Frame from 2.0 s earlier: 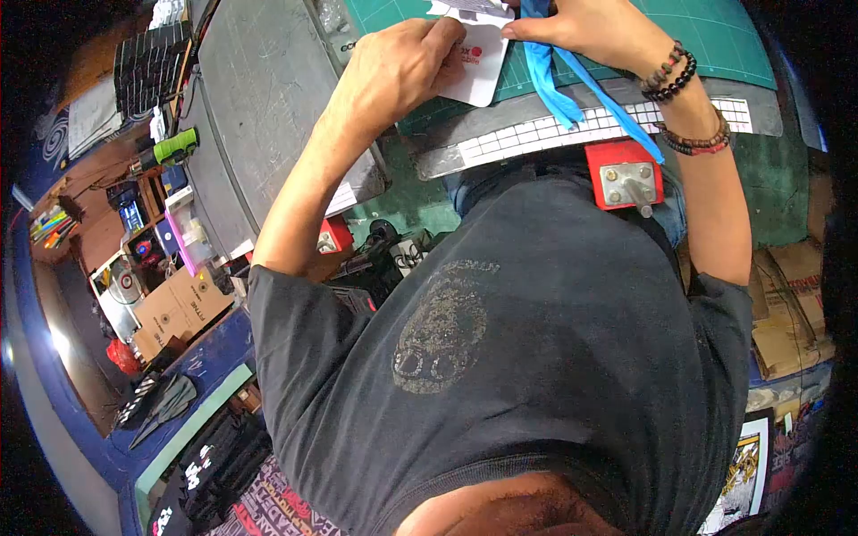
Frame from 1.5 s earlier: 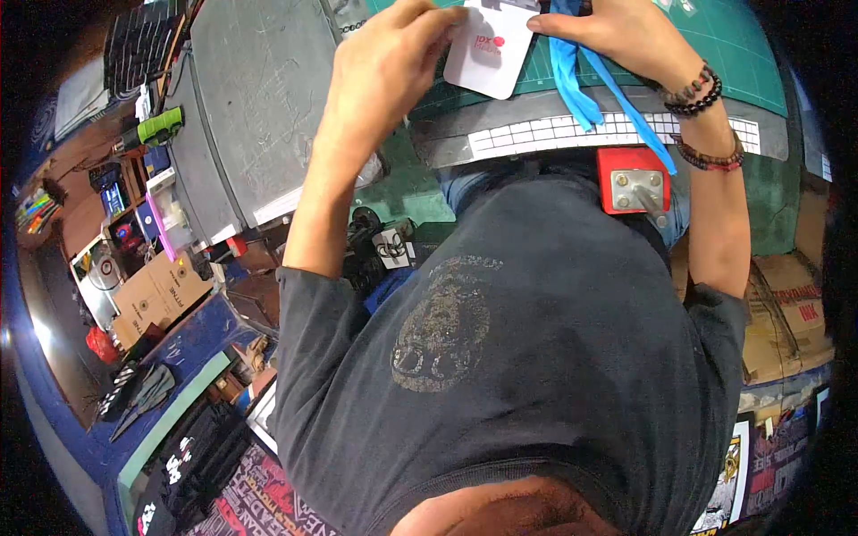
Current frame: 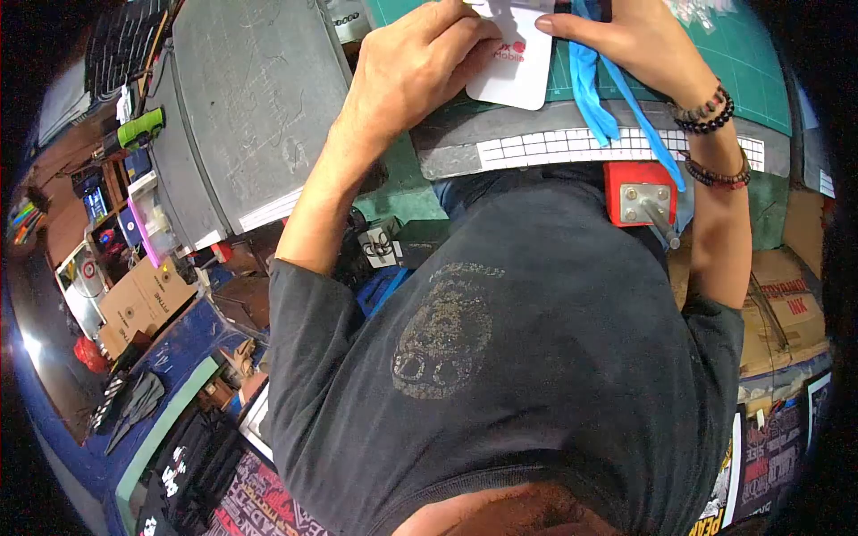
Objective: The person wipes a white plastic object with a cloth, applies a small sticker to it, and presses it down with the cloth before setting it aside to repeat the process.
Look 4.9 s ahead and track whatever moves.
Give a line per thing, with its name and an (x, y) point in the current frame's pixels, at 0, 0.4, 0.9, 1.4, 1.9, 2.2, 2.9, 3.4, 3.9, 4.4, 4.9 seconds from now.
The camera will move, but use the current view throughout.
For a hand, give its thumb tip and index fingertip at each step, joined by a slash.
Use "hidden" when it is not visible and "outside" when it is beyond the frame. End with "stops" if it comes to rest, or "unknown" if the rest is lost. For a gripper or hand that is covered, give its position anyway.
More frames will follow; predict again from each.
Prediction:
blue cloth: (586, 47) (580, 31) (576, 14) (647, 6) (603, 38) (605, 42) (605, 31) (606, 27) (604, 21) (581, 1) outside
left hand: (488, 40)/(484, 28) (492, 45)/(487, 26) (458, 43)/(447, 29) (481, 52)/(474, 31) (487, 52)/(486, 33) (499, 49)/(496, 32) (498, 55)/(501, 34) (492, 56)/(502, 35) (470, 47)/(473, 26) (477, 58)/(463, 32) (481, 61)/(460, 33)
right hand: (553, 21)/outside (547, 22)/outside (550, 19)/outside (584, 49)/(593, 9) (560, 73)/(565, 10) (564, 72)/(568, 14) (559, 71)/(562, 6) (558, 70)/(564, 5) (560, 66)/(556, 7) (544, 44)/(535, 19) (533, 38)/(511, 5)

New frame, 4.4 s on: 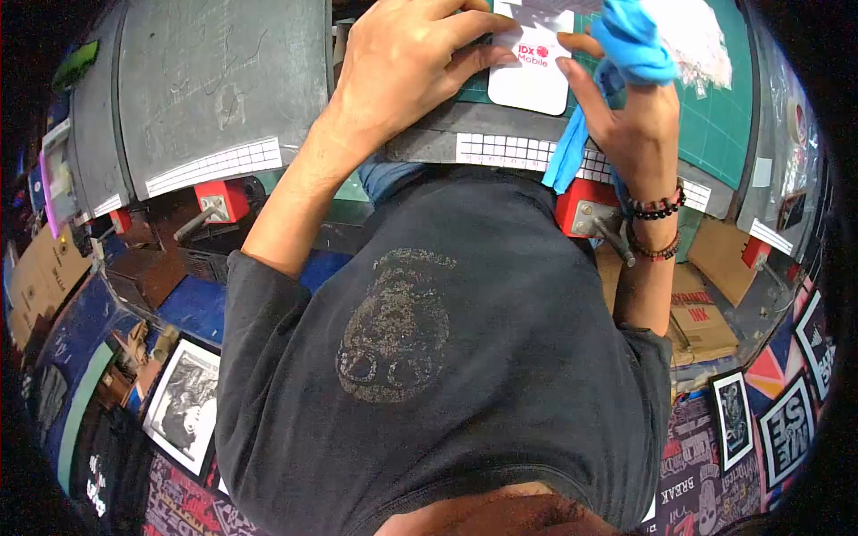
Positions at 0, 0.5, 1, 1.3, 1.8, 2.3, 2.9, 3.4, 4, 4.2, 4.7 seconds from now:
blue cloth: (630, 47) (601, 31) (590, 34) (588, 39) (594, 60) (621, 84) (630, 57) (631, 47) (623, 55) (622, 57) (616, 61)
left hand: (501, 51)/(502, 22) (503, 55)/(496, 21) (509, 53)/(505, 27) (517, 78)/(502, 26) (511, 82)/(495, 21) (492, 69)/(502, 24) (513, 49)/(511, 35) (513, 55)/(513, 37) (515, 76)/(513, 36) (522, 101)/(517, 32) (517, 101)/(506, 33)
right hand: (569, 63)/(582, 41) (563, 54)/(570, 21) (570, 57)/(559, 33) (557, 57)/(552, 41) (568, 79)/(559, 52) (575, 79)/(565, 60) (559, 69)/(586, 40) (562, 64)/(589, 39) (557, 65)/(580, 37) (558, 62)/(585, 40) (567, 72)/(584, 48)

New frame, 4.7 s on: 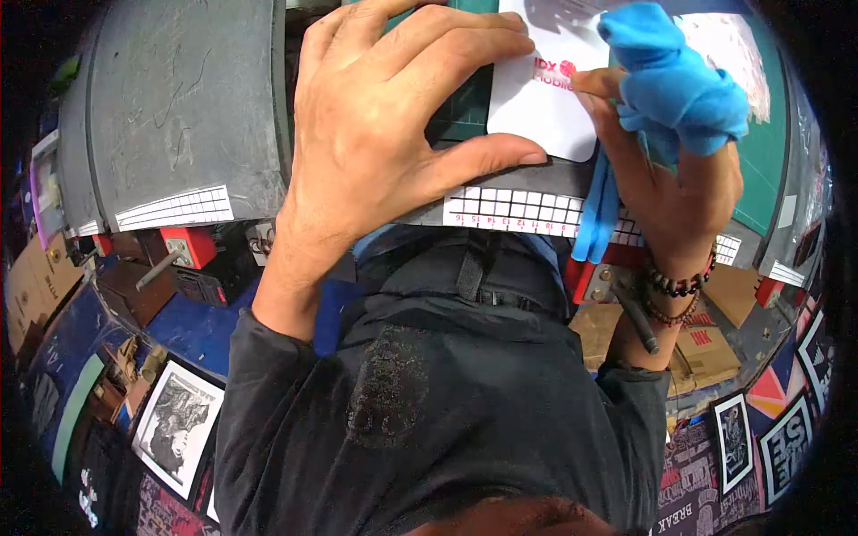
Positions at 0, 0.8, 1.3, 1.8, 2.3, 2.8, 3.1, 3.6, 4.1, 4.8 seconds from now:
blue cloth: (673, 91) (678, 102) (679, 106) (683, 110) (679, 113) (677, 118) stops
left hand: (531, 142)/(519, 38) (537, 141)/(514, 41) (539, 144)/(517, 44) (535, 135)/(512, 40) (537, 132)/(513, 44) (537, 139)/(518, 44) (532, 137)/(512, 43) (543, 133)/(528, 41) (539, 140)/(522, 42) (527, 141)/(505, 51)
right hand: (600, 100)/(633, 69) (609, 102)/(632, 72) (597, 96)/(618, 50) (599, 105)/(624, 53) (602, 112)/(615, 63) (603, 108)/(620, 65) (605, 108)/(617, 71) (608, 107)/(637, 97) (614, 115)/(631, 91) (598, 116)/(613, 83)

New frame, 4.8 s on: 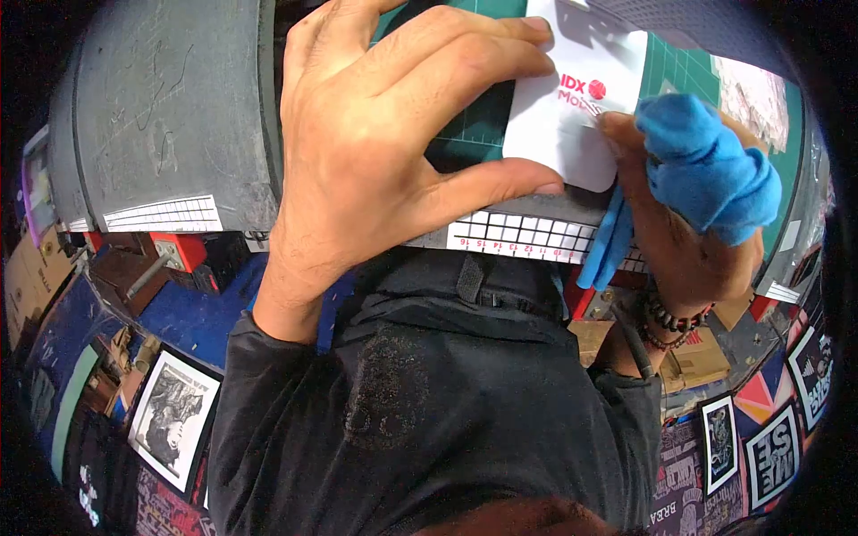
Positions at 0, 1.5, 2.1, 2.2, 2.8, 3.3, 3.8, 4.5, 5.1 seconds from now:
blue cloth: (706, 169) (703, 165) (692, 161) (692, 161) (704, 147) (720, 150) (768, 220) (637, 139) (632, 132)
right hand: (621, 143)/(647, 116) (621, 154)/(635, 119) (614, 144)/(642, 115) (616, 143)/(642, 114) (600, 139)/(614, 107) (634, 124)/(692, 124) (701, 206)/(736, 192) (617, 178)/(640, 150) (618, 175)/(636, 130)

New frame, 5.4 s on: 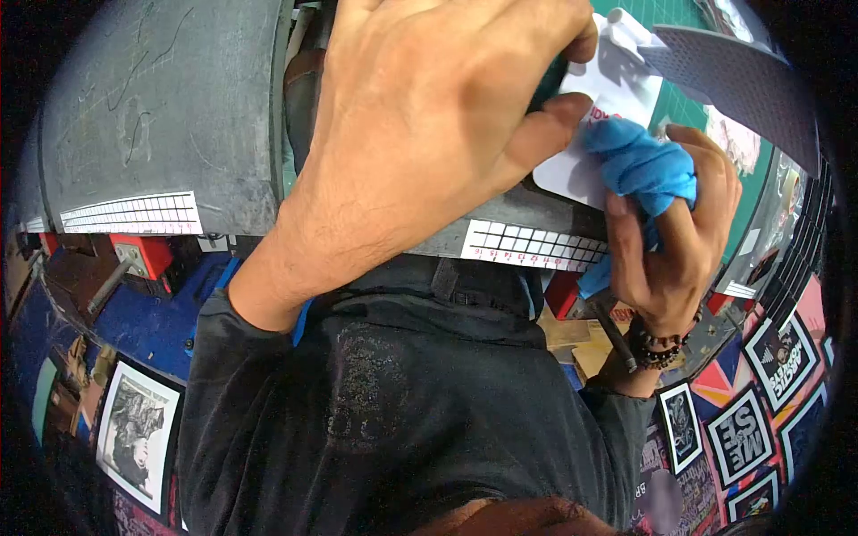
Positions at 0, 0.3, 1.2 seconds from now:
left hand: (573, 102)/(569, 49) (569, 104)/(568, 57) (580, 98)/(591, 60)

